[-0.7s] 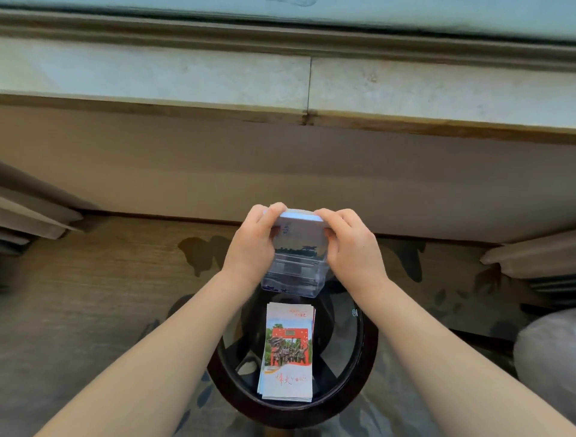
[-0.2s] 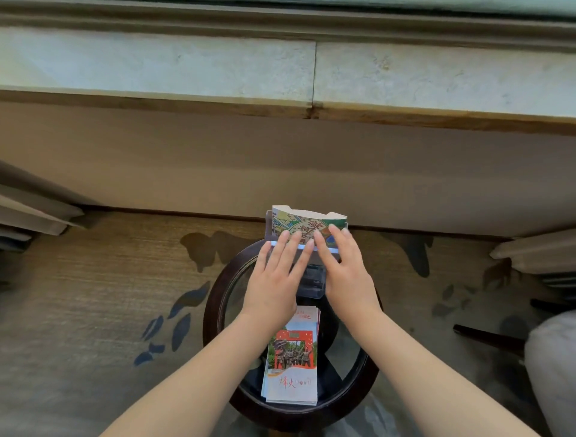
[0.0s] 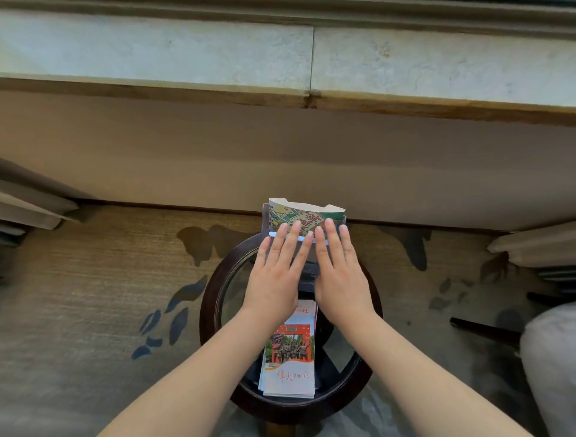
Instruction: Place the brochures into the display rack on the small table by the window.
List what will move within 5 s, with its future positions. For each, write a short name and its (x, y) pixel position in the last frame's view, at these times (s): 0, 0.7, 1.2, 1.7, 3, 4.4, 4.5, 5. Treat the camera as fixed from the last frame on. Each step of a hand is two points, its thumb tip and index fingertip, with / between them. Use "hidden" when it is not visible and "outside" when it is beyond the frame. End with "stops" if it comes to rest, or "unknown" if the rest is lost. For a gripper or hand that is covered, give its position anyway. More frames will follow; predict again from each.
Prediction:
stack of red and pink photo brochures: (290, 348) (291, 346) (289, 358) (292, 364) (299, 369) (290, 292) (290, 289) (297, 286)
left hand: (294, 279)/(304, 230) (276, 366)/(258, 337) (275, 356)/(267, 352) (279, 347)/(260, 307) (252, 336)/(268, 323) (277, 287)/(285, 253) (278, 286)/(282, 245) (289, 278)/(293, 237)
right hand: (320, 269)/(323, 229) (312, 368)/(317, 349) (306, 357)/(310, 346) (312, 352)/(317, 320) (318, 329)/(313, 299) (300, 280)/(301, 256) (303, 278)/(304, 249) (303, 281)/(316, 243)

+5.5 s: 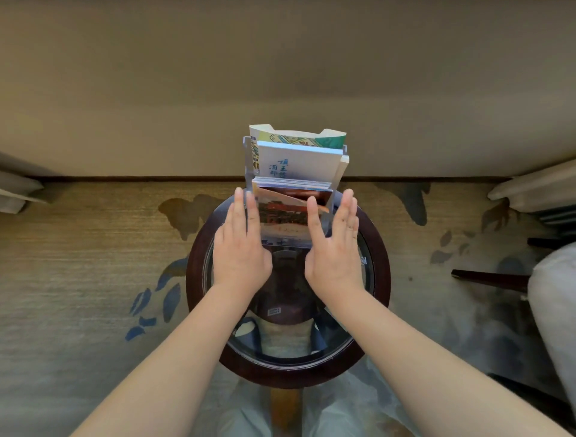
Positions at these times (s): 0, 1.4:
left hand: (264, 246)/(246, 193) (275, 256)/(275, 215)
right hand: (316, 244)/(321, 194) (322, 251)/(322, 209)

